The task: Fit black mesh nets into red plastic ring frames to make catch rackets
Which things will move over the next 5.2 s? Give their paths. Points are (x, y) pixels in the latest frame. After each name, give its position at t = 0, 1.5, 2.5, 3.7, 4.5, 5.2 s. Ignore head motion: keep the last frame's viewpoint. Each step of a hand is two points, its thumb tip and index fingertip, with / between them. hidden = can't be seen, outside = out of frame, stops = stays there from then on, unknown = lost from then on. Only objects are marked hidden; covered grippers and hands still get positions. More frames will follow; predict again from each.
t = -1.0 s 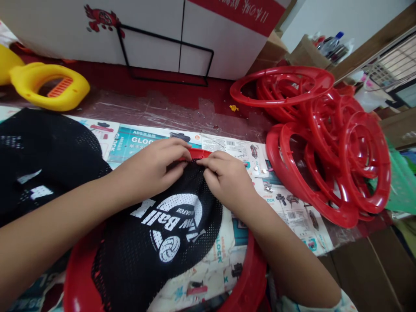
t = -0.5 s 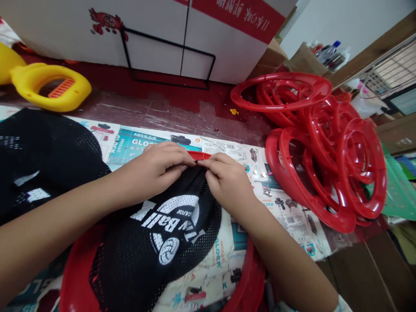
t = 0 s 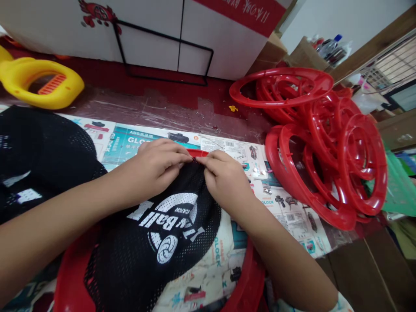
black mesh net with white logo: (154, 236) (155, 239) (146, 240) (149, 245) (149, 242) (151, 240)
left hand: (180, 162)/(192, 163) (177, 171)/(200, 164) (166, 166)/(187, 152) (186, 170)/(193, 162) (182, 172)/(202, 165) (182, 172)/(198, 161)
right hand: (206, 162)/(192, 159) (212, 164)/(207, 163) (200, 189)/(212, 200) (214, 185)/(211, 191) (215, 165)/(204, 163) (212, 162)/(203, 162)

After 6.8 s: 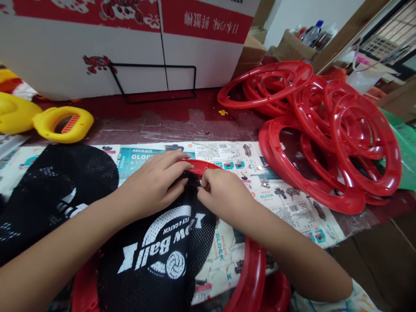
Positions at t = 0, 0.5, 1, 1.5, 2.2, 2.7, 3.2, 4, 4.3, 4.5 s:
black mesh net with white logo: (157, 248) (159, 245) (159, 242) (158, 244) (154, 251) (159, 246) (158, 246) (163, 250) (168, 248) (169, 246)
red plastic ring frame: (167, 255) (164, 252) (163, 250) (162, 253) (156, 254) (158, 252) (158, 251) (165, 253) (170, 253) (171, 252)
left hand: (184, 177)/(192, 168) (183, 179)/(195, 170) (182, 179)/(196, 168) (181, 179)/(193, 168) (173, 174)/(172, 166) (177, 175)/(193, 168) (175, 176)/(191, 169) (170, 173)/(175, 157) (175, 180)/(193, 169) (175, 180)/(193, 168)
right hand: (204, 185)/(202, 186) (211, 171)/(199, 174) (209, 167)/(200, 172) (205, 172)/(203, 176) (202, 185)/(192, 180) (207, 171)/(200, 175) (204, 171)/(196, 174) (205, 183)/(199, 183) (205, 174)/(197, 175) (206, 170)/(200, 173)

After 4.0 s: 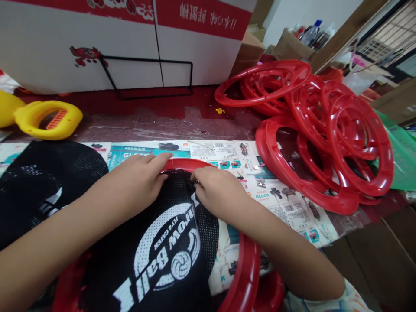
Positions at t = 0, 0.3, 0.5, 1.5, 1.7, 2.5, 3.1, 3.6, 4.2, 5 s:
black mesh net with white logo: (155, 251) (160, 249) (161, 248) (164, 249) (161, 252) (161, 251) (161, 251) (163, 251) stops
left hand: (164, 172)/(169, 155) (169, 180)/(188, 168) (168, 180)/(188, 167) (168, 180)/(187, 166) (174, 176)/(178, 163) (178, 182)/(198, 170) (175, 179)/(196, 170) (163, 175)/(176, 167) (179, 182)/(189, 174) (178, 182)/(195, 170)
right hand: (200, 183)/(193, 183) (199, 174)/(192, 174) (201, 169)/(196, 172) (202, 176)/(196, 175) (199, 183)/(197, 179) (208, 169)/(203, 167) (207, 169)/(200, 168) (197, 189)/(204, 195) (203, 174)/(200, 167) (201, 167)/(200, 155)

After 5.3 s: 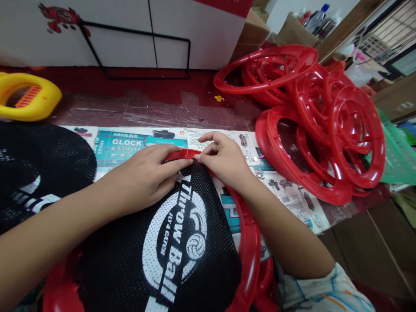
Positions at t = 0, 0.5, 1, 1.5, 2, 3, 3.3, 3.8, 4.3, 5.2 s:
black mesh net with white logo: (162, 243) (161, 242) (154, 245) stops
red plastic ring frame: (155, 245) (154, 245) (145, 248) stops
left hand: (177, 174)/(193, 161) (176, 173)/(192, 160) (159, 165)/(162, 160) (173, 171)/(187, 159) (172, 170)/(187, 159) (174, 171)/(186, 160) (174, 171)/(186, 160) (173, 170)/(185, 159) (154, 165)/(149, 172) (182, 177)/(186, 159)
right hand: (200, 156)/(198, 143) (200, 158)/(196, 145) (193, 188)/(202, 197) (195, 166)/(195, 153) (197, 159)/(192, 145) (200, 161)/(199, 148) (202, 158)/(202, 147) (207, 159)/(204, 151) (199, 181)/(204, 191) (198, 158)/(200, 164)

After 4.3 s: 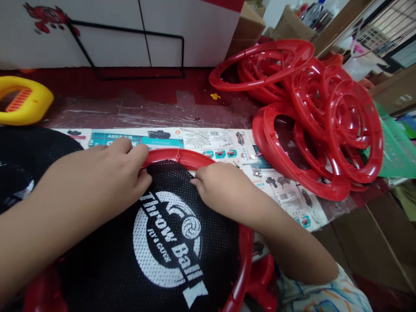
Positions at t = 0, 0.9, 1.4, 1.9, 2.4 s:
left hand: (150, 165)/(145, 172) (178, 177)/(182, 158) (177, 176)/(186, 160) (177, 175)/(184, 161) (175, 173)/(181, 162)
right hand: (196, 180)/(201, 190) (194, 157)/(196, 163) (195, 154)/(197, 161) (207, 161)/(209, 169) (202, 175)/(204, 182)

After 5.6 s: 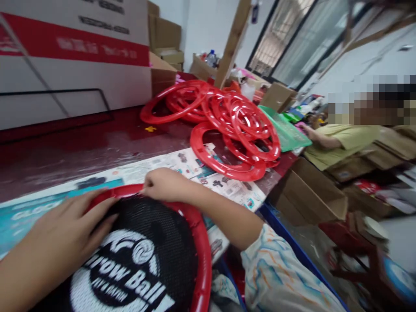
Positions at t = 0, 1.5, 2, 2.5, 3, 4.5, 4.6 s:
black mesh net with white logo: (116, 273) (99, 275) (101, 274) (100, 270) (111, 269) (115, 262) (115, 263)
red plastic ring frame: (116, 273) (97, 277) (97, 278) (96, 273) (105, 273) (110, 265) (110, 266)
right hand: (142, 189)/(150, 193) (160, 187)/(164, 190) (160, 185)/(163, 188) (162, 191)/(170, 192) (157, 189)/(165, 189) (165, 180)/(167, 187) (165, 180)/(167, 187)

